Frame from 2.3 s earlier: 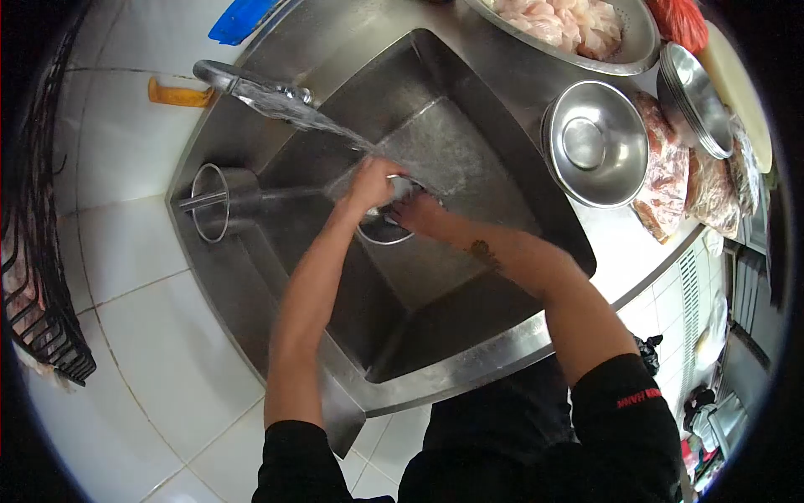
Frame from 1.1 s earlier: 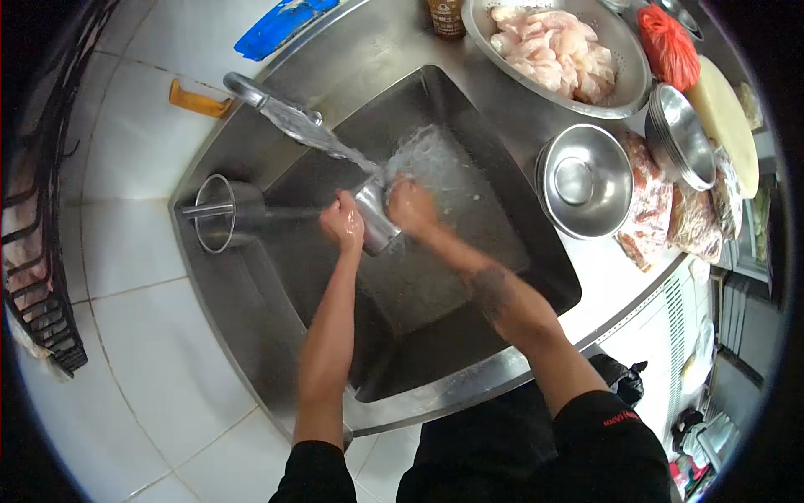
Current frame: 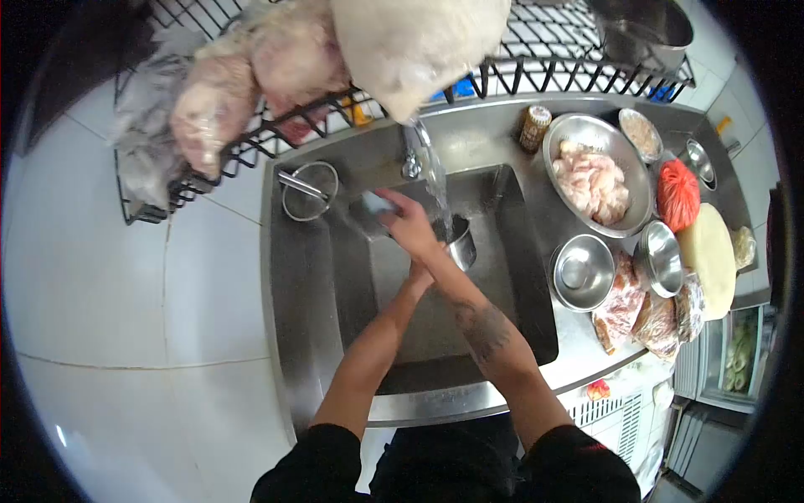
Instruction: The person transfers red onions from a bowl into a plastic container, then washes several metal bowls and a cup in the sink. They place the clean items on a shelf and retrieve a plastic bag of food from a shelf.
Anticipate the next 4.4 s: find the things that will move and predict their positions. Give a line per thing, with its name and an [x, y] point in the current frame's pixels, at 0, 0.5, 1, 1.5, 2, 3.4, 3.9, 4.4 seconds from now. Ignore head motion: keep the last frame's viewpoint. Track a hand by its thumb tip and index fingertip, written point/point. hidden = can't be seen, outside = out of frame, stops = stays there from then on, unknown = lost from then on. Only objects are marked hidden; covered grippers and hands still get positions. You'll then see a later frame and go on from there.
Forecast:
straight-sided steel pot: [455, 243] [420, 337] [391, 354] [436, 337] [441, 380] [440, 395] [411, 420] [375, 419]
blue sponge: [377, 202] [316, 191] stops
stack of steel bowls: [583, 272] [583, 272] [583, 272] [579, 269] [693, 244] [507, 308] [410, 335] [397, 334]
stack of steel bowls: [660, 259] [660, 259] [660, 259] [660, 259] hidden [460, 284] [388, 291] [365, 310]
left hand: [442, 251]/[441, 246] [391, 351]/[402, 340] [400, 369]/[396, 351] [404, 344]/[424, 334] [398, 376]/[422, 360] [459, 352]/[437, 324] [382, 369]/[377, 342] [369, 377]/[341, 342]
right hand: [383, 216]/[378, 194] [405, 161]/[412, 172] [470, 297]/[460, 312] [570, 290]/[559, 294] [680, 284]/[680, 276] [528, 315]/[529, 309] [451, 350]/[467, 322] [429, 315]/[444, 292]

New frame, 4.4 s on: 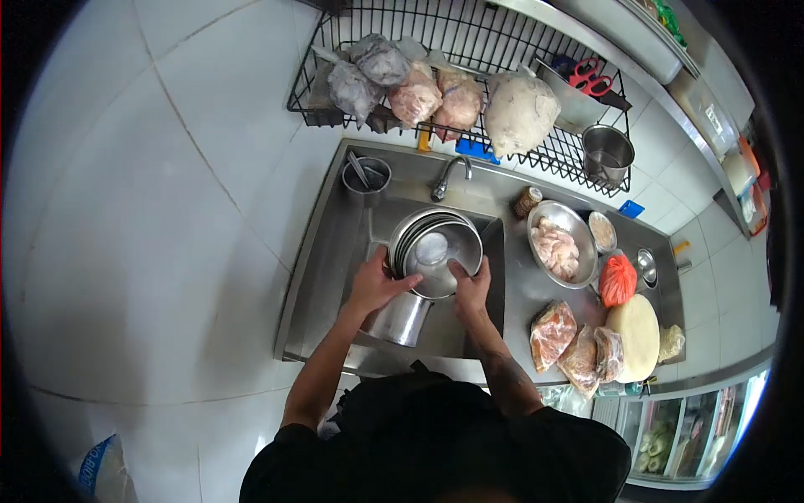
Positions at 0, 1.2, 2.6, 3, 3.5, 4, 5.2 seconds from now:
straight-sided steel pot: [400, 317] [345, 353] [381, 325] [438, 289] [441, 296] [476, 279] [431, 272]
stack of steel bowls: [441, 257] outside outside stops
stack of steel bowls: [412, 248] outside outside stops
plastic bag of brown food: outside outside outside hidden outside [633, 164] [437, 248]
left hand: [416, 277]/[397, 257] [345, 310]/[339, 309] [353, 311]/[354, 313] [432, 311]/[421, 299] [435, 321]/[423, 309] [464, 320]/[456, 310] [411, 305]/[407, 299]
right hand: [452, 260]/[464, 252] outside outside unknown

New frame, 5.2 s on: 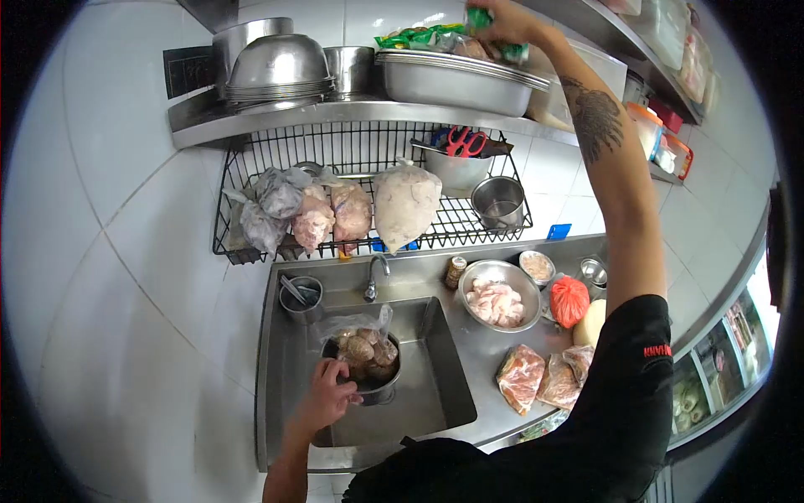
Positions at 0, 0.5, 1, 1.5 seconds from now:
straight-sided steel pot: [363, 367] [399, 349] [404, 363] [420, 357]
plastic bag of brown food: [363, 346] [393, 335] [411, 335] [428, 346]
plastic bag of brown food: [495, 35] [399, 260] [372, 336] [383, 347]
left hand: [356, 399]/[349, 395] [387, 377]/[377, 371] [378, 388]/[388, 378] [413, 370]/[383, 349]
right hand: [484, 33]/[470, 5] [418, 319]/[436, 295] [443, 347]/[435, 330] [436, 369]/[444, 340]

